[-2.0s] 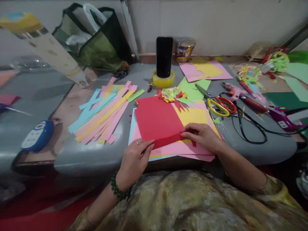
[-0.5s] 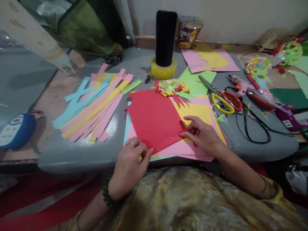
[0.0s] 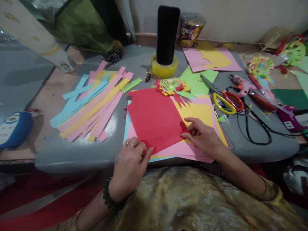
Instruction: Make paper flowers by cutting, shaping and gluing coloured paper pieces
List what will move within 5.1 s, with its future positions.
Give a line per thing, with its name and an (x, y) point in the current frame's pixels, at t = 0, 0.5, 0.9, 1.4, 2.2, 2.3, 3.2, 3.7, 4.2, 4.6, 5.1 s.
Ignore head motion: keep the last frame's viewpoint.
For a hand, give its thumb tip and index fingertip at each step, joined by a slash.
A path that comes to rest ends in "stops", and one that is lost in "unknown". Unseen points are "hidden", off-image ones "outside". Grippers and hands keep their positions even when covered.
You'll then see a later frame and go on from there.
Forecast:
slim metal craft knife: hidden hidden hidden hidden hidden hidden (228, 116) (236, 125) (236, 124) (255, 124) (205, 130)
left hand: (151, 145)/(145, 158) (147, 150)/(163, 146) (146, 157)/(161, 150) (151, 165)/(155, 157) (148, 147)/(162, 139) (144, 147)/(160, 139) (146, 145)/(160, 141) (162, 142)/(160, 138) (163, 141)/(160, 145) (163, 140)/(160, 144) (163, 142)/(172, 132)
right hand: (180, 132)/(181, 123) (184, 139)/(173, 137) (194, 147)/(184, 146) (185, 150)/(179, 142) (240, 109)/(233, 111) (231, 113)/(229, 114) (238, 121)/(232, 118) (257, 133)/(242, 129) (250, 131)/(240, 130) (264, 131)/(250, 127) (225, 137)/(216, 131)

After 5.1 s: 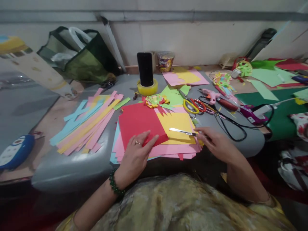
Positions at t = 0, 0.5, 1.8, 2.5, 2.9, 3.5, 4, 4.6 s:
slim metal craft knife: (184, 132) (181, 140) (169, 147) (165, 148) (153, 153) (149, 154) (144, 162) (217, 127)
left hand: (148, 146)/(156, 137) (163, 166)/(161, 140) (167, 172)/(162, 140) (152, 178)/(151, 140) (153, 179)/(151, 141) (151, 176)/(151, 140) (150, 174)/(152, 140) (150, 147)/(146, 145)
right hand: (198, 135)/(192, 132) (188, 140)/(181, 139) (175, 147)/(169, 146) (171, 149)/(165, 148) (159, 154)/(154, 154) (154, 156)/(151, 154) (153, 161)/(150, 160) (218, 129)/(214, 129)

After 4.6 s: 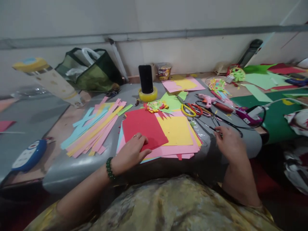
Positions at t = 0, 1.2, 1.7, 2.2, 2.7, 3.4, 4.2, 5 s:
red paper strip: hidden (147, 147) (142, 150) (140, 135) (137, 134) (142, 133) (140, 138) (146, 126)
slim metal craft knife: (213, 129) (206, 128) stops
small thread snips: hidden hidden hidden (219, 125) (159, 106) (154, 120) stops
left hand: (150, 149)/(146, 147) (147, 147)/(148, 145) (150, 135)/(153, 141) (154, 119)/(153, 123) (150, 115)/(148, 122) (153, 116)/(154, 124) (155, 120)/(155, 127) (151, 116)/(149, 121)
right hand: (214, 130)/(210, 131) (157, 141)/(157, 144) (198, 116)/(201, 113) (217, 132)/(223, 132) (155, 112)/(162, 119) (152, 116)/(162, 127) (152, 119)/(155, 126) (150, 122)/(151, 128)

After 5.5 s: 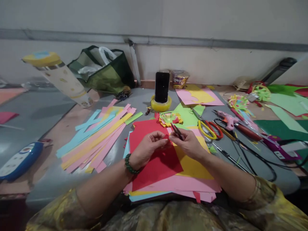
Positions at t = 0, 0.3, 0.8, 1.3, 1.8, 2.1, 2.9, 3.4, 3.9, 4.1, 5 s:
small thread snips: (177, 132) (174, 130) (169, 136) (170, 135) (169, 136) (169, 136) (169, 137) (169, 138) stops
left hand: (173, 141)/(165, 140) (173, 140)/(166, 141) (169, 136)/(165, 137) (170, 136)/(165, 138) (170, 137)/(166, 139) (170, 137)/(164, 139) (170, 138)/(163, 139) (170, 141)/(164, 141) (170, 142)/(164, 144) (170, 143)/(164, 145) (169, 142)/(163, 146)
right hand: (167, 137)/(171, 141) (173, 131)/(168, 137) (168, 135)/(170, 143) (167, 136)/(165, 137) (168, 136)/(165, 138) (167, 137)/(165, 139) (169, 138)/(164, 138) (167, 139)/(164, 141) (167, 142)/(163, 141) stops

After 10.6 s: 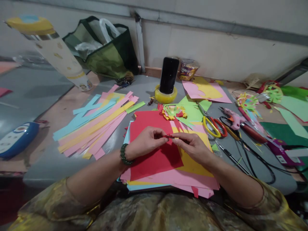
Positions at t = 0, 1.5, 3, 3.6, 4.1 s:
red paper strip: (168, 137) (160, 132) (168, 171) (163, 149) (164, 135)
small thread snips: (174, 137) (209, 137) (193, 151) stops
small green paper cutout: hidden hidden (151, 102) (173, 139) (173, 139)
left hand: (170, 140)/(166, 144) (171, 131)/(164, 133) (174, 179)/(169, 177) (166, 154)/(161, 154) (163, 137)/(162, 138)
right hand: (172, 140)/(166, 139) (204, 148)/(204, 136) (149, 107)/(151, 103) (174, 135)/(176, 140) (198, 149)/(193, 147)

